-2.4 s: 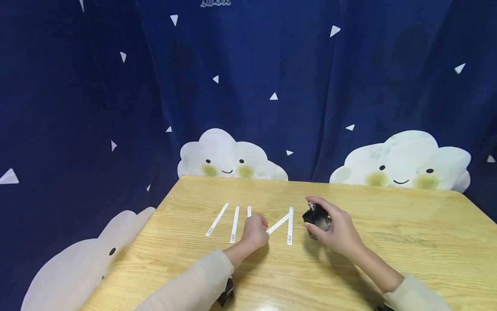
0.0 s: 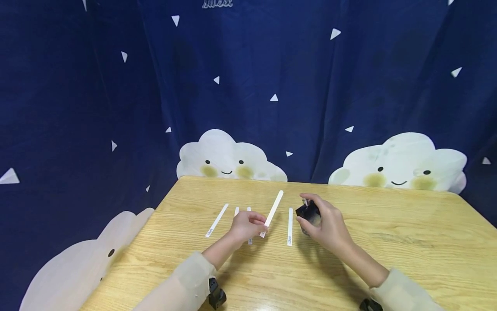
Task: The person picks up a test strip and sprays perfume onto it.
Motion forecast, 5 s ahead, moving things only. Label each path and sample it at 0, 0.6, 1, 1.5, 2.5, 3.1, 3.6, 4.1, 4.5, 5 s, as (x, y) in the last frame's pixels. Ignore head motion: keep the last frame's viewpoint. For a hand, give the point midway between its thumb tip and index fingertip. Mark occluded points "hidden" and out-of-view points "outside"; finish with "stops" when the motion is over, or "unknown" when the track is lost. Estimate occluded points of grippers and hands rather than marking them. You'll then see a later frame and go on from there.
black perfume bottle: (309, 215) (310, 214) (311, 216) (313, 215) (315, 216) (316, 217) (321, 218) (321, 218) (320, 219) (325, 220)
white paper test strip: (272, 213) (273, 212) (274, 213) (271, 217) (269, 225) (266, 213) stops
white paper test strip: (290, 226) (290, 226) (290, 226) (290, 226) (290, 226) (290, 226) (291, 225) (291, 222) (295, 231) (299, 232)
left hand: (269, 226) (271, 224) (272, 225) (270, 228) (269, 231) (289, 234) (290, 234) (285, 231) (280, 232) (279, 233)
right hand: (302, 207) (303, 207) (304, 207) (305, 206) (307, 208) (308, 209) (312, 209) (312, 210) (312, 210) (316, 211)

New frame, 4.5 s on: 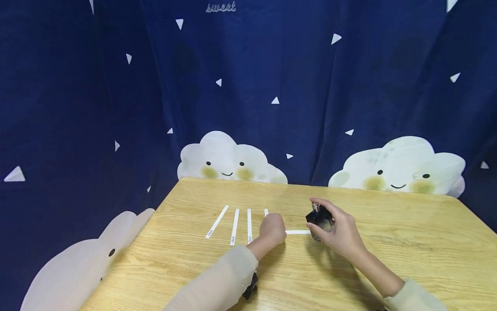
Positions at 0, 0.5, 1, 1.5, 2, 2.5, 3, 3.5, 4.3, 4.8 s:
white paper test strip: (295, 232) (299, 233) (300, 231) (295, 221) (291, 218) (283, 216) (282, 217) (285, 218) stops

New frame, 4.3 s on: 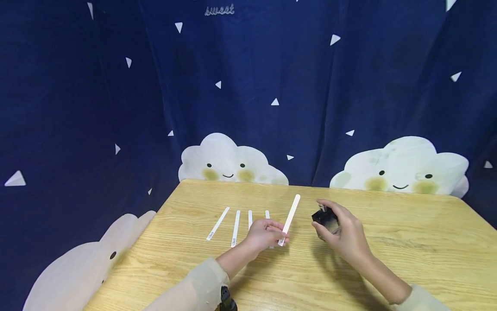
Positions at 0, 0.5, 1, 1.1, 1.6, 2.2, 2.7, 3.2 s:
black perfume bottle: (325, 220) (324, 221) (325, 222) (326, 222) (327, 222) (334, 223) (338, 229) (336, 232)
right hand: (318, 212) (316, 212) (317, 212) (317, 213) (319, 212) (327, 213) (332, 218) (331, 222)

